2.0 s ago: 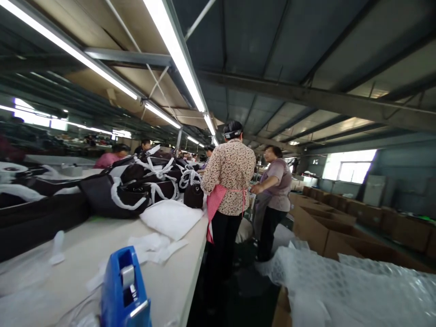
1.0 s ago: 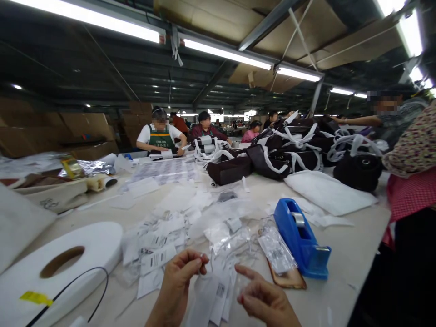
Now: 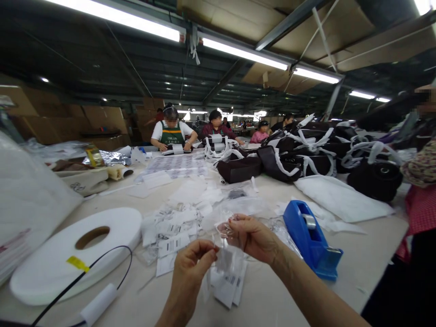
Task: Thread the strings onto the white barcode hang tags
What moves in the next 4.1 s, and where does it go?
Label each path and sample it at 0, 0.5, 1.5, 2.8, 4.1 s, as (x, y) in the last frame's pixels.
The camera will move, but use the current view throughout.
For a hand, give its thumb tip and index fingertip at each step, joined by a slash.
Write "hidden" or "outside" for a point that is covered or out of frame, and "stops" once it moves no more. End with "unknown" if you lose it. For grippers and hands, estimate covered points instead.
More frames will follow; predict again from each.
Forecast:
white barcode hang tag with string: (222, 263) (215, 275) (203, 292) (217, 313) (180, 291)
small clear plastic bag: (225, 243) (222, 233) (226, 219) (234, 218) hidden
left hand: (217, 250)/(217, 252) (205, 272)/(206, 243) (217, 297)/(215, 260) (216, 313)/(217, 287) (182, 279)/(179, 277)
right hand: (231, 224)/(232, 221) (224, 213)/(226, 210) (224, 205)/(224, 201) (229, 206)/(231, 204) unknown

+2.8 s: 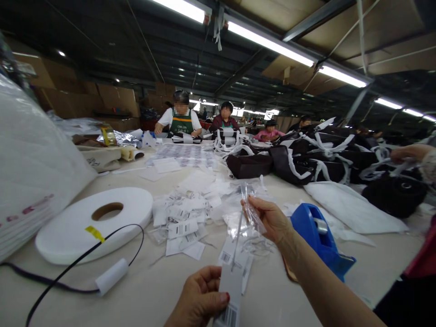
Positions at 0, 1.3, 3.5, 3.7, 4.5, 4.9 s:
white barcode hang tag with string: (230, 298) (193, 272) (200, 267) (200, 268) (205, 272) (204, 272)
small clear plastic bag: (251, 211) hidden hidden hidden hidden (212, 303)
left hand: (231, 298)/(228, 274) (196, 261)/(192, 259) (195, 262)/(193, 272) (197, 263)/(196, 271) (203, 267)/(200, 280) (199, 266)/(196, 280)

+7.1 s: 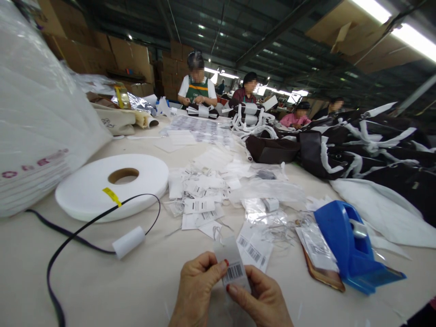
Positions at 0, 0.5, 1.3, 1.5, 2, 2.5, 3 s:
small clear plastic bag: (233, 307) (235, 307) (246, 298) (245, 298) (247, 302) (253, 304) (249, 304)
left hand: (230, 261)/(226, 274) (233, 262)/(229, 274) (240, 277)/(237, 267) (241, 277)/(238, 267) (243, 276)/(245, 265) stops
right hand: (230, 286)/(228, 276) (236, 282)/(234, 276) (256, 291)/(245, 283) (254, 297)/(244, 288) (243, 290)/(240, 289) (253, 283)/(250, 287) (248, 290)/(251, 283)

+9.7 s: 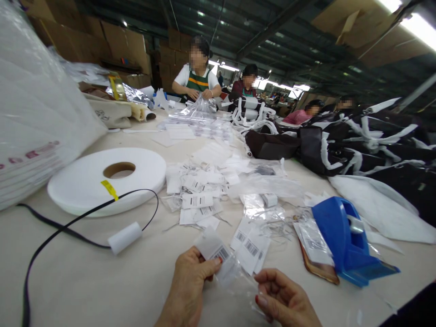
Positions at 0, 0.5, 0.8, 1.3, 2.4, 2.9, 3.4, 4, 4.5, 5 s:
white barcode hang tag with string: (217, 255) (226, 266) (229, 269) (230, 270) (241, 262) (235, 283) (236, 291) (237, 296) (234, 292) (243, 309)
small clear plastic bag: (238, 291) (236, 296) (234, 302) (232, 303) (243, 297) (239, 303) (235, 309) (234, 312) (230, 310) (241, 320)
left hand: (223, 261)/(222, 251) (232, 271)/(234, 256) (235, 278)/(239, 261) (236, 278)/(240, 263) (235, 271)/(230, 279) (231, 258)/(226, 268) (230, 263)/(225, 273) (229, 267)/(224, 277) (226, 265)/(221, 274) (236, 277)/(229, 285)
right hand: (258, 295)/(256, 282) (256, 275)/(252, 269) (242, 268)/(240, 280) (242, 266)/(241, 278) (254, 267)/(251, 272) unknown

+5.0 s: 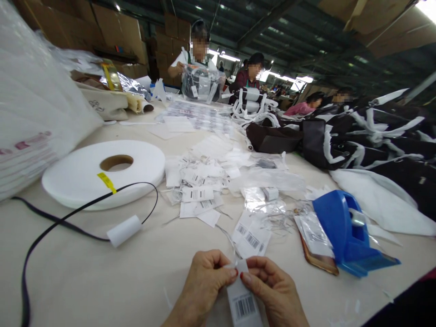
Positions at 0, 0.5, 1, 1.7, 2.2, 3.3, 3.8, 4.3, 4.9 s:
white barcode hang tag with string: (243, 300) (246, 301) (243, 308) (245, 309) (247, 311) (246, 308) (247, 310) (243, 305) (244, 306)
small clear plastic bag: (241, 311) (246, 311) (245, 317) (247, 318) (249, 320) (248, 318) (250, 318) (246, 316) (246, 316)
left hand: (236, 269)/(229, 276) (244, 273)/(238, 279) (237, 265)/(232, 267) (242, 275)/(237, 280) (243, 274)/(238, 281) (239, 269)/(233, 275) (241, 273)/(235, 279) (237, 266)/(231, 273) (237, 266)/(230, 274)
right hand: (242, 275)/(245, 265) (244, 273)/(247, 265) (245, 286)/(247, 277) (246, 289)/(249, 281) (250, 287)/(251, 277) (249, 297)/(248, 298) (249, 293)/(240, 296) (253, 314)/(249, 309) (253, 302)/(242, 304)

